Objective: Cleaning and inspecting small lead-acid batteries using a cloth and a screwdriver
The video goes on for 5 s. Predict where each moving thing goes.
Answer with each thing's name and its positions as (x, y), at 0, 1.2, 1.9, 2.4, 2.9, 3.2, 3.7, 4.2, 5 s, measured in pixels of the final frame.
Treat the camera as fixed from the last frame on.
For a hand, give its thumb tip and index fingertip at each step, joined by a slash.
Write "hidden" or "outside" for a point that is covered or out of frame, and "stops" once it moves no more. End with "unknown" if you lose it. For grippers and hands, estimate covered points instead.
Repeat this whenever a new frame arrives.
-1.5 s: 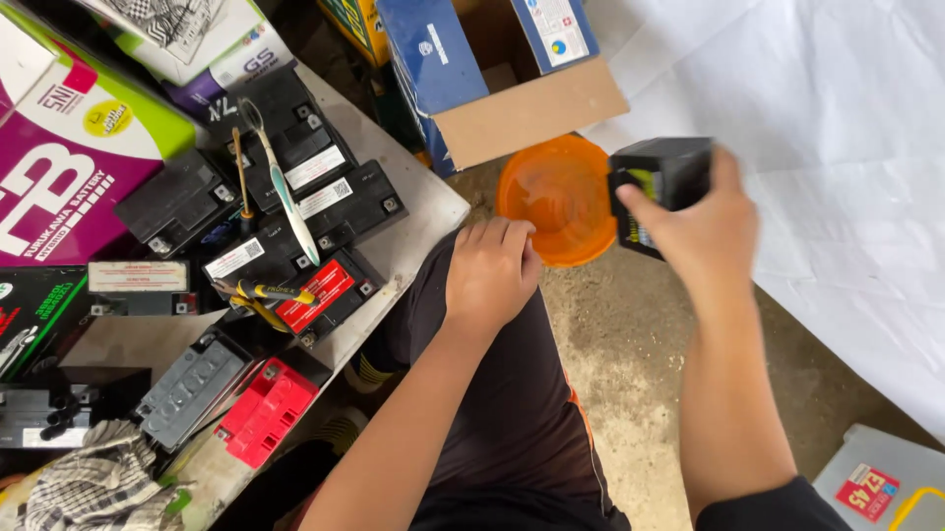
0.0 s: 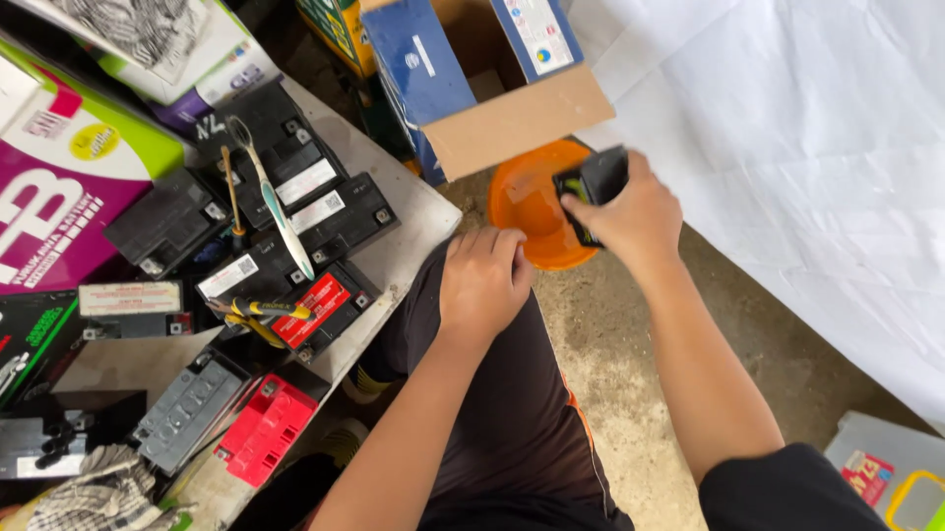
small black battery with six filler holes: (594, 189) (573, 263) (288, 446) (157, 461) (156, 459) (169, 441) (143, 476) (143, 476) (176, 459)
black-and-white checkered cloth: (96, 499) (96, 499) (96, 499) (96, 499) (96, 499) (96, 499) outside outside (162, 476)
left hand: (514, 250)/(520, 238) (588, 316)/(536, 262) (342, 496)/(251, 433) (228, 477)/(136, 443) (219, 482)/(129, 436) (174, 514)/(63, 493) outside outside (238, 456)/(156, 430)
right hand: (568, 202)/(622, 160) (634, 267)/(596, 243) (389, 441)/(339, 339) (252, 448)/(199, 369) (255, 440)/(207, 361) (248, 442)/(201, 349) (277, 460)/(252, 395) outside (182, 466)/(128, 467)

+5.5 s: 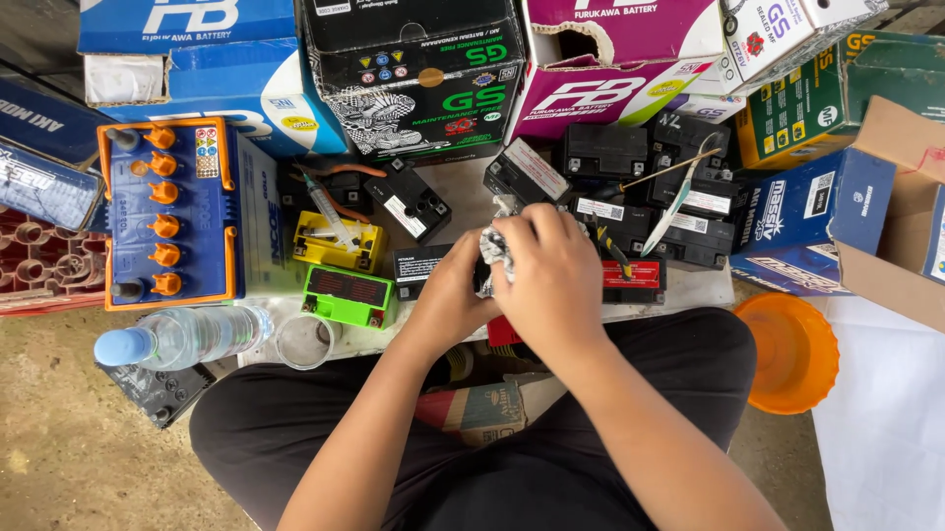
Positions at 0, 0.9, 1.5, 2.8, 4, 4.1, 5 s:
small black battery with six filler holes: (487, 268) (532, 260) (513, 261) (489, 266) (489, 265) (491, 265) (508, 262)
black-and-white checkered cloth: (499, 251) (580, 247) (548, 250) (501, 252) (509, 222) (490, 215) (531, 242)
right hand: (506, 255)/(498, 229) (587, 253)/(582, 222) (556, 256)/(550, 224) (511, 251)/(495, 229) (511, 235)/(501, 210) (486, 238)/(468, 217) (538, 239)/(525, 217)

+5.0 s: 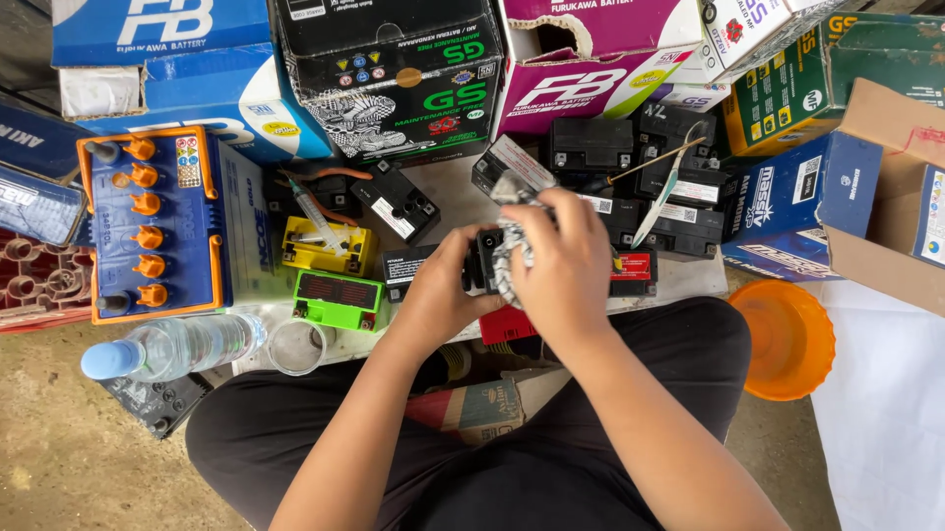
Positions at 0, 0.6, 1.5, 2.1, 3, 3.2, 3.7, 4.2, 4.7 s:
small black battery with six filler holes: (493, 260) (477, 268) (524, 257) (528, 256) (515, 258) (513, 258) (486, 261) (529, 257) (508, 261)
black-and-white checkered cloth: (514, 239) (495, 231) (608, 216) (597, 225) (558, 238) (582, 225) (506, 230) (633, 195) (550, 219)
right hand: (522, 235)/(507, 213) (505, 240)/(480, 213) (619, 211)/(604, 175) (609, 238)/(596, 212) (571, 239)/(554, 212) (596, 207)/(588, 181) (523, 216)/(493, 203) (649, 189)/(641, 153) (560, 218)/(545, 191)

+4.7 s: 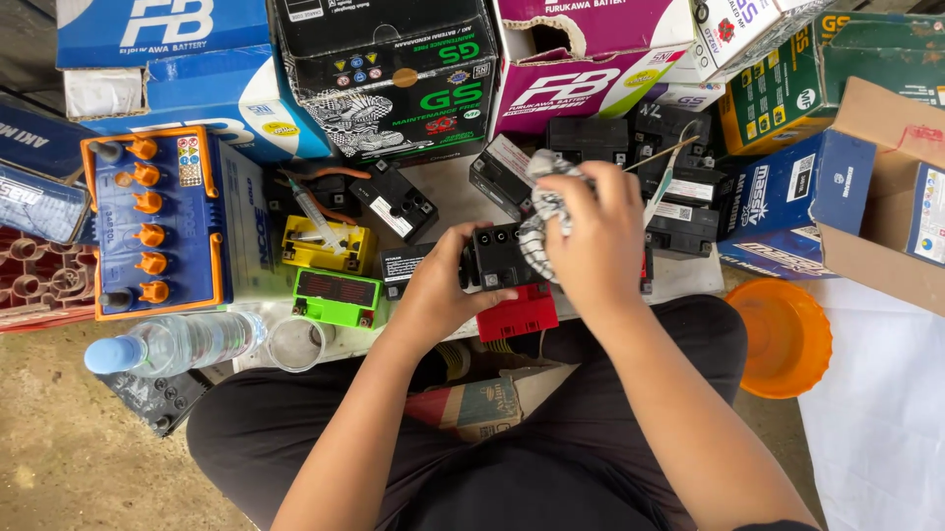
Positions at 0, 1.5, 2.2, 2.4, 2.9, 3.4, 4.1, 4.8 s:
small black battery with six filler holes: (506, 255) (518, 248) (517, 252) (516, 253) (514, 253) (514, 252) (520, 250) (556, 249)
black-and-white checkered cloth: (548, 214) (455, 243) (462, 272) (463, 304) (423, 267) (433, 249) stops
black battery cover strip piece: hidden hidden hidden hidden hidden hidden (456, 180) (529, 227)
left hand: (510, 301)/(484, 232) (457, 247)/(455, 219) (462, 272)/(463, 250) (464, 307)/(469, 280) (422, 270)/(409, 242) (424, 212)/(417, 185) (467, 185)/(472, 149) (546, 234)/(552, 213)
right hand: (558, 213)/(544, 185) (564, 210)/(527, 201) (566, 209)/(527, 209) (566, 210)/(529, 211) (563, 211)/(530, 211) (560, 211)/(530, 209) (572, 212)/(561, 181) (583, 226)/(581, 211)

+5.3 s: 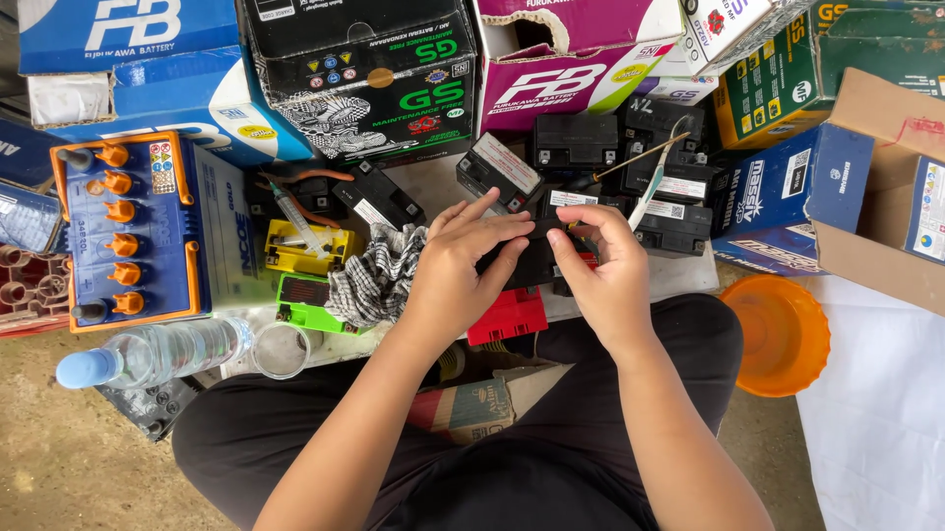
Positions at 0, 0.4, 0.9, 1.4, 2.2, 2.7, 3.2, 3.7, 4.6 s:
small black battery with six filler holes: (532, 258) (532, 258) (529, 263) (529, 266) (512, 261) (503, 268) (508, 264) stops
black battery cover strip piece: (555, 226) (543, 226) (540, 230) (541, 233) (534, 235) stops
left hand: (523, 241)/(531, 228) (527, 232)/(523, 199) (523, 243)/(522, 202) (523, 233)/(522, 194) (430, 189)/(431, 173) (442, 215)/(447, 219) (475, 246)/(491, 236) (484, 258)/(497, 253) (493, 250)/(505, 246)
right hand: (547, 233)/(555, 211) (549, 224)/(553, 186) (547, 235)/(550, 198) (544, 232)/(545, 197) (548, 230)/(552, 188) (542, 224)/(530, 205) (550, 224)/(538, 204) stops

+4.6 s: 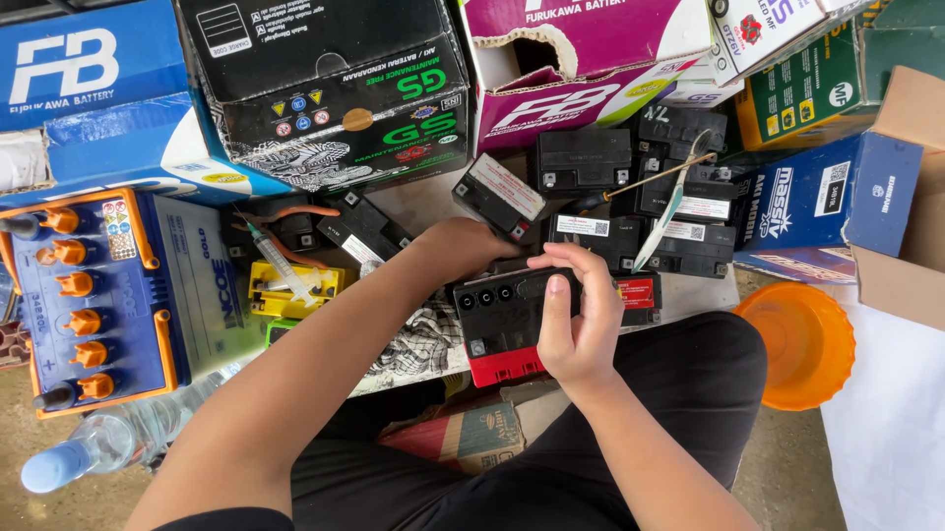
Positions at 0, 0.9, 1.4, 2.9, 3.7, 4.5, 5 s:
black battery cover strip piece: hidden hidden (446, 200) (487, 299) stops
left hand: (491, 266)/(505, 261) (471, 241)/(477, 247) (439, 220)/(456, 192) (478, 309)/(483, 277) (480, 298)/(476, 258) (472, 294)/(475, 255) (472, 294)/(479, 260)
right hand: (558, 276)/(541, 250) (560, 279)/(543, 254) (557, 279)/(540, 254) (579, 286)/(546, 254) (508, 292)/(533, 232) (505, 288)/(528, 233) (501, 293)/(522, 236)

